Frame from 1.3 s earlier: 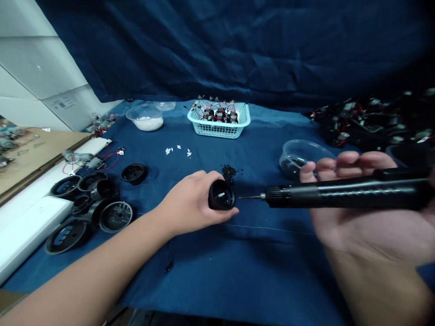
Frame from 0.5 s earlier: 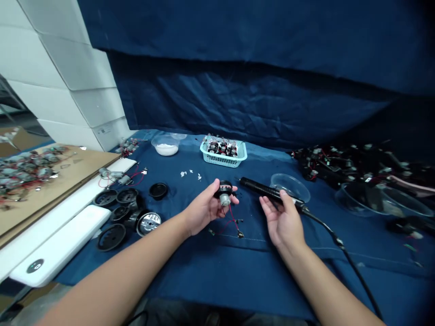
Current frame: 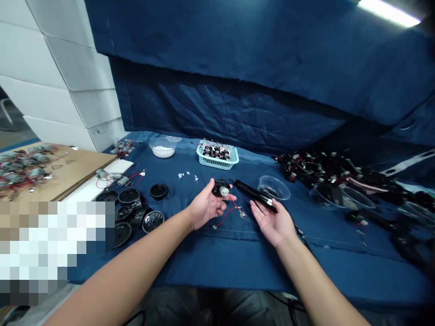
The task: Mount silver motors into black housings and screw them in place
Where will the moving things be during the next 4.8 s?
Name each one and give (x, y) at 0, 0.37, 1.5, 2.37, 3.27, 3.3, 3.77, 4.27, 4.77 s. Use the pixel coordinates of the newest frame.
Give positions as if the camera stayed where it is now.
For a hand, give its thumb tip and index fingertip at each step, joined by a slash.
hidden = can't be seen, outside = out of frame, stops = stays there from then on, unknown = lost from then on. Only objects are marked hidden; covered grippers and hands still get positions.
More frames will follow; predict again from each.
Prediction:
round black housing with wired motor: (221, 189) (224, 192) (234, 155) (217, 141) (217, 130) (217, 129) (223, 152) (224, 158) (225, 158)
left hand: (213, 178)/(234, 188) (216, 181)/(236, 192) (209, 180)/(214, 190) (219, 183)/(219, 195) (220, 186)/(220, 196) (220, 186)/(220, 196) (221, 188)/(221, 197) stops
right hand: (270, 199)/(265, 199) (257, 210)/(254, 206) (234, 155)/(238, 157) (232, 130)/(235, 129) (218, 131)/(221, 130) (218, 129)/(220, 129) (221, 148)/(224, 147) (218, 149)/(220, 148) (232, 159)/(228, 161)

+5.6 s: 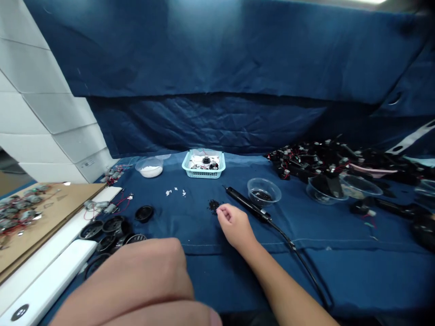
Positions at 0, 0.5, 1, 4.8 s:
right hand: (216, 210)/(218, 216) (220, 158)/(222, 158) (213, 162)/(216, 162) unknown

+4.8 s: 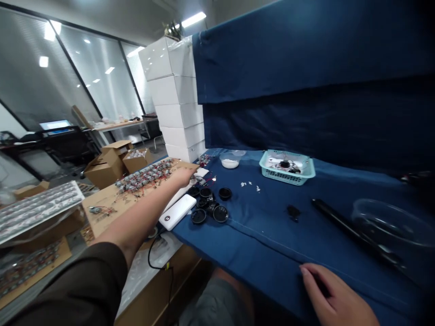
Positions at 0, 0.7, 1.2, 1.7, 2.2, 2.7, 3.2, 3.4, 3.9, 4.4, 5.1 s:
silver motor with red and black wires: hidden hidden (206, 158) (290, 197) (283, 200) (277, 191) (284, 199) (281, 196) (279, 196) (282, 201) (288, 205)
left hand: (197, 179)/(197, 173) (187, 174)/(185, 173) (209, 166)/(206, 163) (299, 204)/(292, 203) (289, 202)/(284, 207) (284, 193)/(280, 194) (289, 199)/(288, 201) (285, 195)/(283, 199) (285, 195)/(283, 198) (290, 201)/(289, 204) (287, 197)/(290, 211)

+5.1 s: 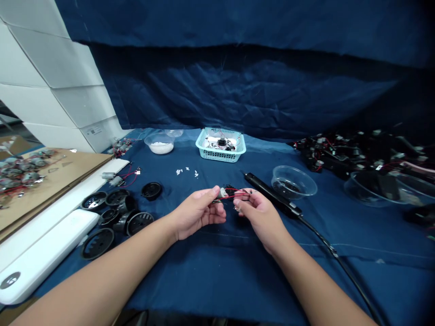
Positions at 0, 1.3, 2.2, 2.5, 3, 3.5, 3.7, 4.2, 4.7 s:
silver motor with red and black wires: (222, 193) (232, 200) (231, 205) (230, 205) (232, 201) (234, 200) (232, 201) (238, 218) (239, 231)
left hand: (220, 185)/(224, 199) (222, 193)/(220, 196) (200, 176)/(196, 176) (200, 175)/(198, 177) (203, 178)/(199, 178) (206, 182)/(206, 182) (221, 206)/(224, 203) (231, 237)/(235, 219) (231, 240)/(236, 227)
right hand: (232, 199)/(234, 194) (229, 200)/(232, 196) (232, 203)/(231, 199) (231, 203)/(231, 199) (234, 198)/(234, 197) (235, 197)/(234, 194) (235, 198)/(234, 195) (237, 219)/(240, 212) (238, 233)/(240, 227)

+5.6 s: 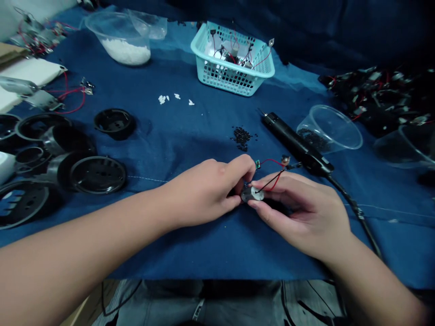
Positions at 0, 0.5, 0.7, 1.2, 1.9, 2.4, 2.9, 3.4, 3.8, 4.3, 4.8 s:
silver motor with red and black wires: (253, 193) (251, 199) (263, 189) (266, 187) (259, 194) (256, 197) (254, 198) (253, 198) (258, 192) (252, 191) (252, 189)
left hand: (239, 198)/(248, 187) (241, 201)/(248, 193) (243, 202)/(253, 193) (244, 201)/(241, 202) (241, 198)/(240, 200) (241, 198)/(236, 202) (239, 197)/(232, 203) (239, 198)/(232, 203) (242, 199)/(238, 200) (263, 198)/(250, 191) (268, 196)/(250, 188)
right hand: (254, 204)/(252, 191) (253, 206)/(253, 197) (260, 198)/(266, 185) (267, 191)/(270, 179) (259, 204)/(259, 188) (257, 205)/(256, 192) (255, 205)/(255, 199) (254, 205)/(254, 192) (255, 202)/(257, 186) (252, 200)/(259, 198) (252, 201)/(256, 195)

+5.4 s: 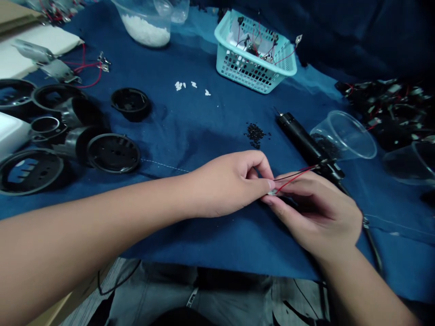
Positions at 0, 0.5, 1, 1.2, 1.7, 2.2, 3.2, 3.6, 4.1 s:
silver motor with red and black wires: (271, 192) (269, 189) (270, 190) (269, 191) (270, 193) (268, 195) (259, 187) (263, 188) (266, 191)
left hand: (279, 187)/(269, 188) (279, 187)/(268, 184) (283, 190)/(272, 186) (284, 190)/(269, 187) (282, 192)/(268, 187) (281, 195)/(268, 189) (267, 181)/(257, 190) (270, 184)/(262, 191) (285, 192)/(265, 201)
right hand: (264, 198)/(273, 192) (265, 197)/(270, 180) (267, 196)/(273, 190) (268, 198)/(273, 195) (270, 199)/(272, 201) (268, 198)/(270, 205) (263, 199)/(264, 198) (269, 194)/(269, 193) (269, 189)/(262, 186)

